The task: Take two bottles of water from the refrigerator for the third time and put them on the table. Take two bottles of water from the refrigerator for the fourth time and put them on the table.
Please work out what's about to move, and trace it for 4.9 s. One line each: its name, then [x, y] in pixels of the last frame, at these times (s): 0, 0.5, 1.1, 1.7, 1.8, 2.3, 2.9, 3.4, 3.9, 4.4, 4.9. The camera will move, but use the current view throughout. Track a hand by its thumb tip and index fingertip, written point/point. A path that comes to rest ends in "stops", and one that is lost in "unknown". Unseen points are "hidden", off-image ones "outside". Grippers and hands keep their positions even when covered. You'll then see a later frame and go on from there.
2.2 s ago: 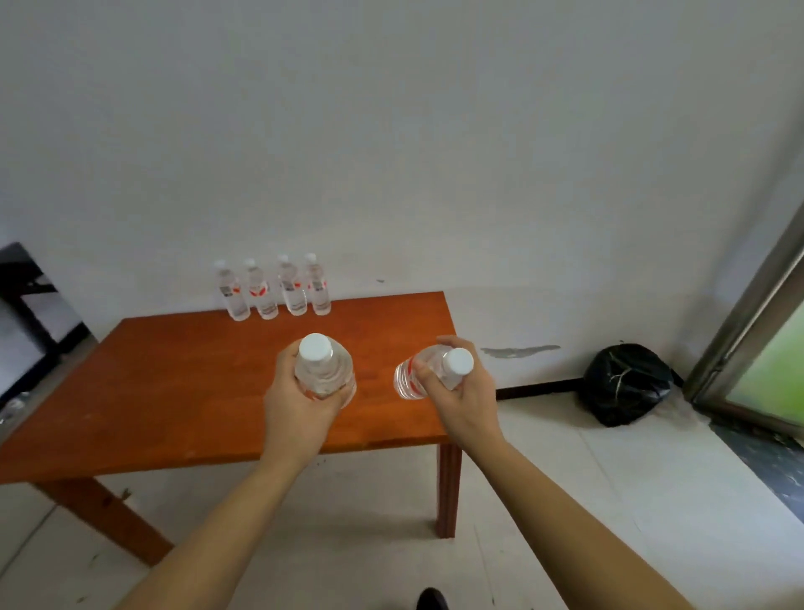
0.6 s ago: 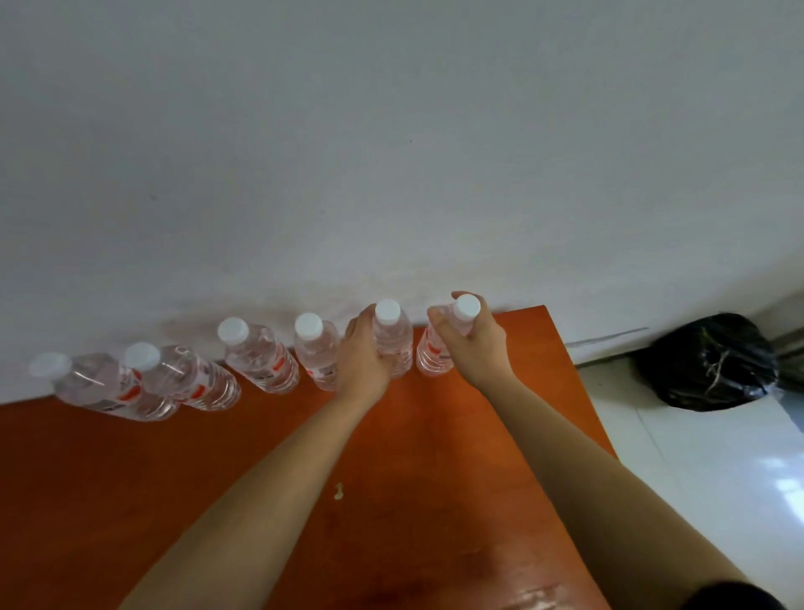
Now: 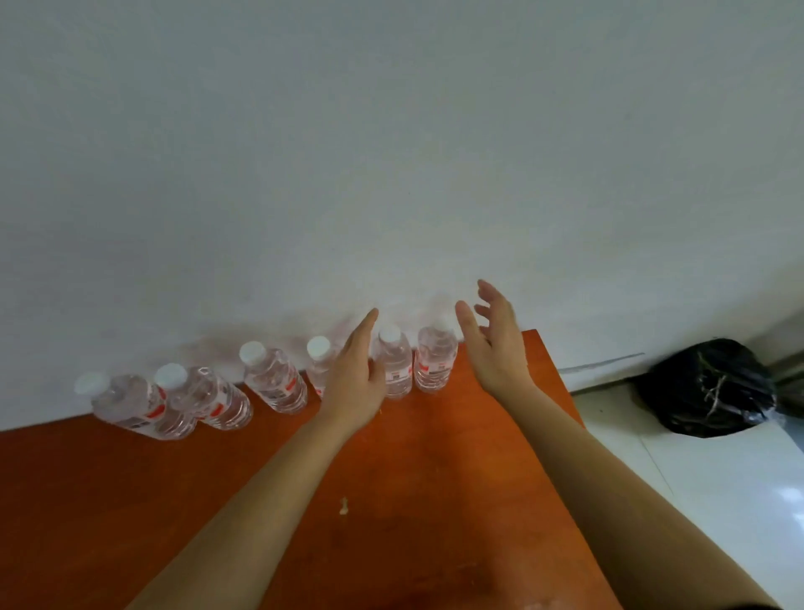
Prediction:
left hand: [384, 356]/[375, 307] [555, 361]/[534, 289] unknown
right hand: [459, 305]/[478, 281] [653, 401]/[720, 349] unknown

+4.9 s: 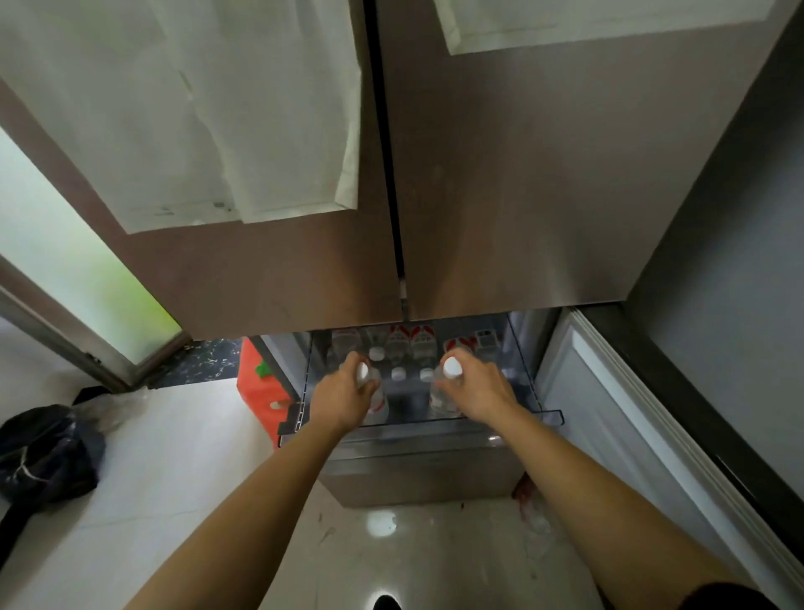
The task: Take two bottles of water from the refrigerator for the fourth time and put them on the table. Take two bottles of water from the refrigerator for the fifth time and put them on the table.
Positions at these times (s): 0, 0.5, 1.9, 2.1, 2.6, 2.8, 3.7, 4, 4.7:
right hand: [437, 376]/[444, 367] [425, 394]/[440, 367] unknown

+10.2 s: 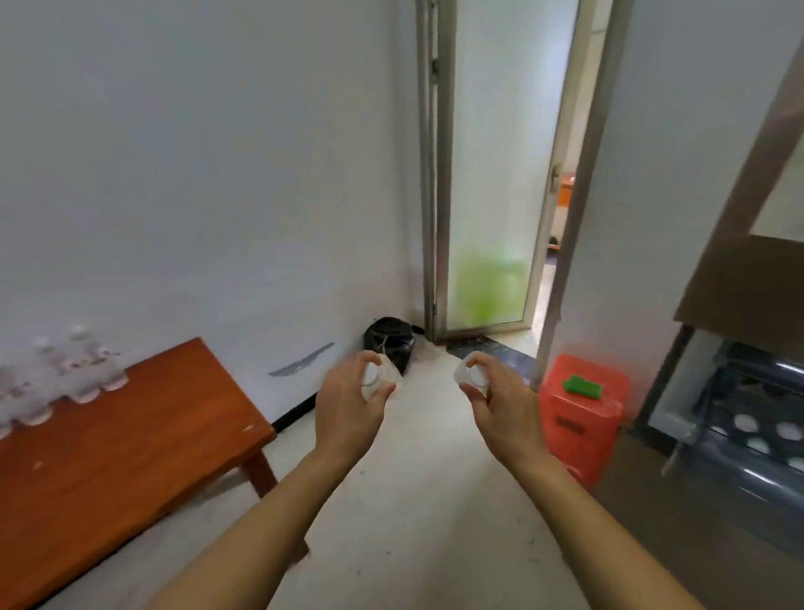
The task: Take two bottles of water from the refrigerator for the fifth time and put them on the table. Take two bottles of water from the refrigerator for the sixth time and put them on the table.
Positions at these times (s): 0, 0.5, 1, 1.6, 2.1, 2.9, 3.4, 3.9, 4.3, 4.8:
clear water bottle with white cap: [381, 375] outside outside outside outside outside stops
clear water bottle with white cap: [471, 376] [103, 435] outside outside outside outside stops
left hand: [395, 383]/[381, 363] outside outside outside outside [3, 271]/outside [234, 287]/[244, 247] [492, 447]/[511, 367] [679, 459]/[690, 383] [792, 420]/[798, 378]
right hand: [466, 388]/[470, 369] [100, 442]/[100, 414] outside outside outside [92, 272]/[111, 241] [283, 330]/[312, 290] [582, 575]/outside [785, 573]/outside outside

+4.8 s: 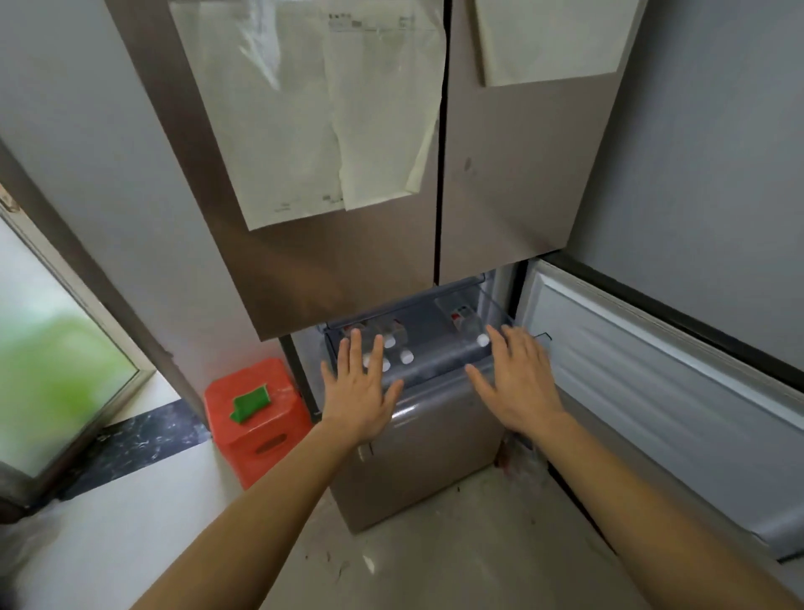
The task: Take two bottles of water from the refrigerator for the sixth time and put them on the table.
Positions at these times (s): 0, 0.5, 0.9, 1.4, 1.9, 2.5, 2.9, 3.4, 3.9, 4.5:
clear water bottle with white cap: hidden hidden hidden [362, 349] [363, 343] [393, 348] [444, 354] outside hidden hidden
clear water bottle with white cap: hidden hidden hidden [395, 335] [419, 332] [435, 346] [449, 325] outside hidden hidden
left hand: [402, 376]/[378, 333] [396, 354]/[373, 330] [383, 362]/[359, 349] [379, 349]/[370, 348] [375, 343]/[345, 354] [376, 329]/[364, 336] [397, 357]/[380, 357] outside unknown
right hand: [471, 364]/[491, 327] [436, 328]/[437, 324] [409, 345]/[401, 338] [397, 340]/[390, 334] [423, 322]/[426, 343] [424, 320]/[434, 320] [437, 320]/[436, 312] outside unknown

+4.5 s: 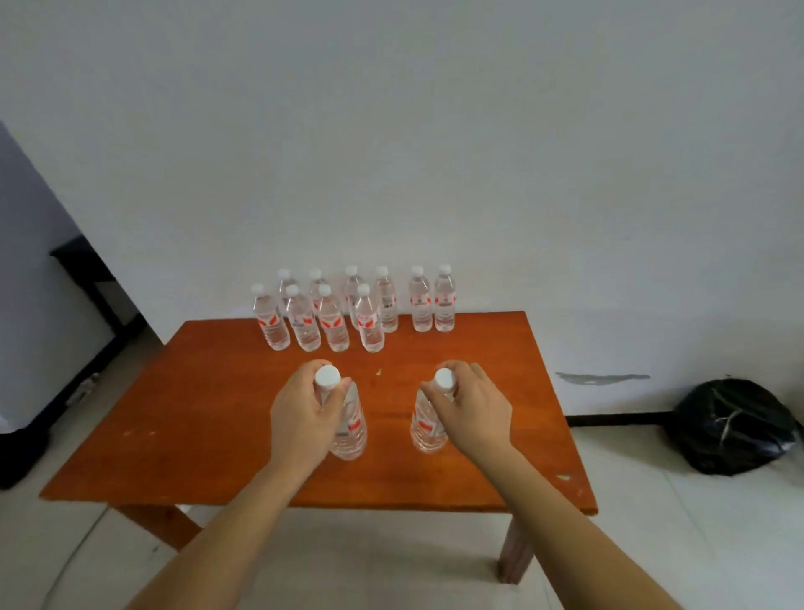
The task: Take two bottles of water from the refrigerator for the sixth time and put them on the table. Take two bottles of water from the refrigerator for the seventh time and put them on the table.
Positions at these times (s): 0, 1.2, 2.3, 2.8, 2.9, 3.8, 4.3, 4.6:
clear water bottle with white cap: [342, 414] [394, 295] [377, 263] hidden hidden hidden hidden hidden
clear water bottle with white cap: [433, 413] [427, 300] hidden hidden hidden hidden hidden hidden
left hand: [350, 380]/[337, 369] [403, 286]/[399, 282] [471, 232]/[469, 198] outside unknown
right hand: [425, 377]/[441, 366] [426, 291]/[433, 285] [531, 271]/[569, 241] unknown

